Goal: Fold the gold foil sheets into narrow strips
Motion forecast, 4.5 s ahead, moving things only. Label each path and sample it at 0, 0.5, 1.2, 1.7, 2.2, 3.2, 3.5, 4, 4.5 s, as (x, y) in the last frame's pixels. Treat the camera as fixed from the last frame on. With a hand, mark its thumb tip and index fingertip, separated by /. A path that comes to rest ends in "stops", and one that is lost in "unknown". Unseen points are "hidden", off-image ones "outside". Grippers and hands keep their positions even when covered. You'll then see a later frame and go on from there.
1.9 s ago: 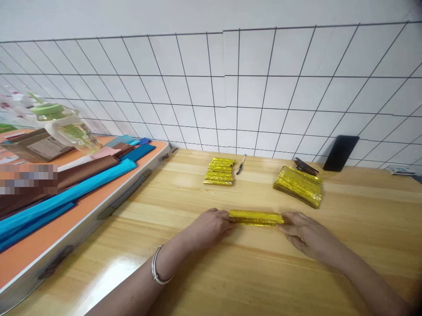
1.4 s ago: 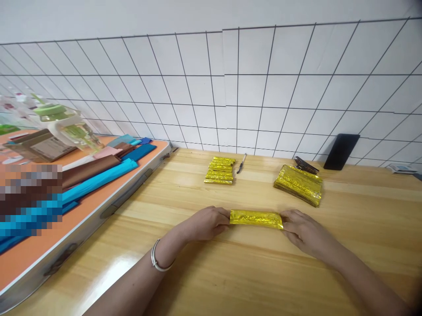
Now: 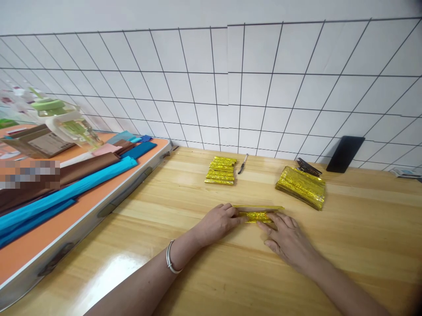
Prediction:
left hand: (237, 223)/(249, 218) (249, 241)/(255, 224) (252, 244)/(256, 224) (246, 238)/(251, 225) (233, 230)/(241, 227) (230, 229)/(233, 233) (230, 229)/(232, 232) (233, 228)/(236, 231) (231, 226)/(236, 226)
right hand: (269, 240)/(260, 224) (269, 240)/(260, 225) (268, 239)/(260, 225) (275, 236)/(266, 225) (287, 234)/(277, 224) (292, 234)/(283, 228) (292, 233)/(283, 227) (292, 233)/(283, 227) (301, 212)/(297, 201)

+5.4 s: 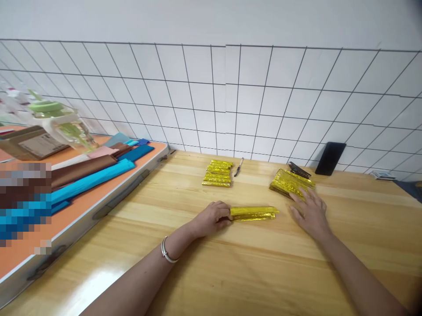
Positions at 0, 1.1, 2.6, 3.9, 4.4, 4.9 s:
gold foil sheet with tan backing: (253, 213) (253, 223) (247, 223) (253, 237) (253, 239) (254, 241)
left hand: (231, 223)/(232, 222) (234, 227)/(240, 217) (250, 225)/(245, 222) (247, 230)/(254, 228) (249, 234)/(256, 230) (249, 242)/(252, 237)
right hand: (294, 208)/(291, 196) (276, 229)/(273, 228) (273, 256)/(266, 252) (285, 226)/(274, 233) (268, 238)/(259, 227) (263, 247)/(255, 226)

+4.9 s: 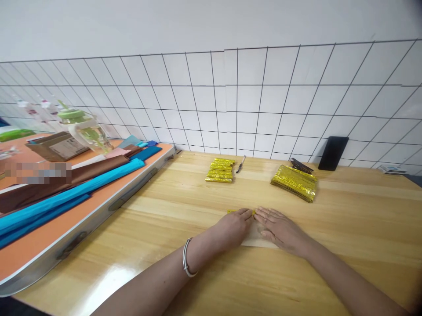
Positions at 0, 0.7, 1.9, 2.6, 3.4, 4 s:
gold foil sheet with tan backing: (254, 229) (255, 228) (248, 224) stops
left hand: (249, 230)/(253, 226) (250, 231)/(259, 214) (237, 241)/(240, 211) (235, 243)/(239, 208) unknown
right hand: (263, 235)/(255, 216) (263, 238)/(256, 213) (264, 235)/(262, 209) (265, 246)/(263, 208) (267, 242)/(262, 211) (269, 235)/(259, 218)

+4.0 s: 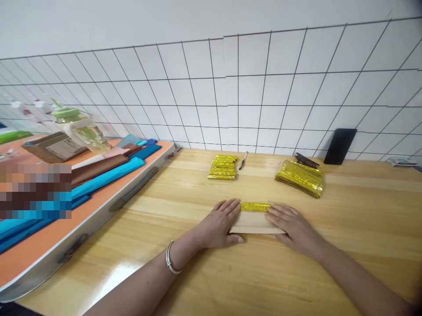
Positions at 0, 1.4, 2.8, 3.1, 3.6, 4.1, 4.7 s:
left hand: (243, 243)/(244, 207) (238, 229)/(244, 207) (238, 211)/(237, 215) (238, 209)/(236, 214) (238, 210)/(234, 214) (239, 215)/(240, 209) (238, 212)/(243, 207)
right hand: (277, 233)/(266, 216) (278, 231)/(275, 230) (278, 217)/(280, 224) (277, 215)/(279, 221) (277, 215)/(280, 221) (278, 217)/(275, 214) (276, 217)/(270, 210)

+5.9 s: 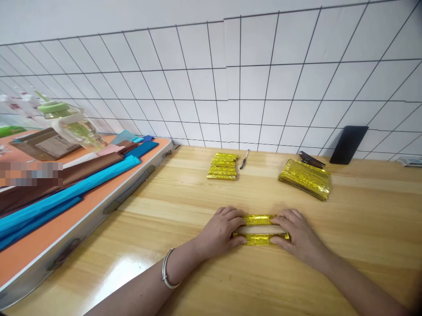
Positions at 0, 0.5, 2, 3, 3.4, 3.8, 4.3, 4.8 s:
gold foil sheet with tan backing: (259, 230) (260, 229) (259, 226) (262, 227) (267, 224) (268, 222) (267, 219) (268, 216)
left hand: (247, 242)/(248, 226) (247, 225)/(249, 225) (242, 215)/(246, 215) (256, 232)/(256, 210) (250, 225)/(251, 205) (253, 224)/(249, 202) (252, 218)/(246, 204) (248, 218)/(245, 201)
right hand: (274, 239)/(272, 223) (275, 236)/(273, 228) (283, 236)/(276, 236) (285, 224)/(288, 225) (285, 222)/(286, 211) (291, 218)/(290, 203) (291, 217)/(287, 202) (287, 216)/(288, 197)

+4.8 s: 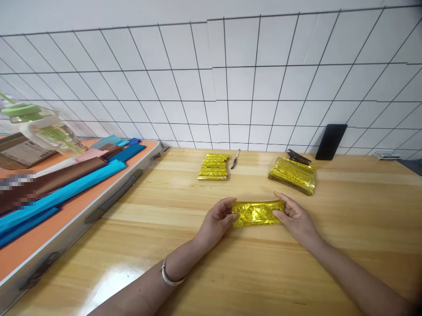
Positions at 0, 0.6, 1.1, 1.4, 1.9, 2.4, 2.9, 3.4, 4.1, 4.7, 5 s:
gold foil sheet with tan backing: (257, 213) (254, 209) (253, 209) (252, 208) (250, 217) stops
left hand: (238, 216)/(235, 200) (243, 220)/(231, 194) (242, 219)/(232, 194) (239, 218)/(231, 195) (228, 221)/(232, 195) (228, 224)/(236, 197) (228, 224)/(236, 197) (229, 227)/(230, 224) (228, 230)/(237, 231) (230, 228)/(237, 226) (234, 221)/(234, 224)
right hand: (275, 211)/(276, 194) (273, 215)/(276, 193) (273, 216)/(273, 201) (276, 213)/(279, 208) (276, 224)/(272, 224) (273, 231)/(267, 228) (273, 233)/(264, 225) (273, 234)/(264, 226) (273, 233)/(264, 223) (272, 229)/(272, 235) (270, 228)/(274, 232)

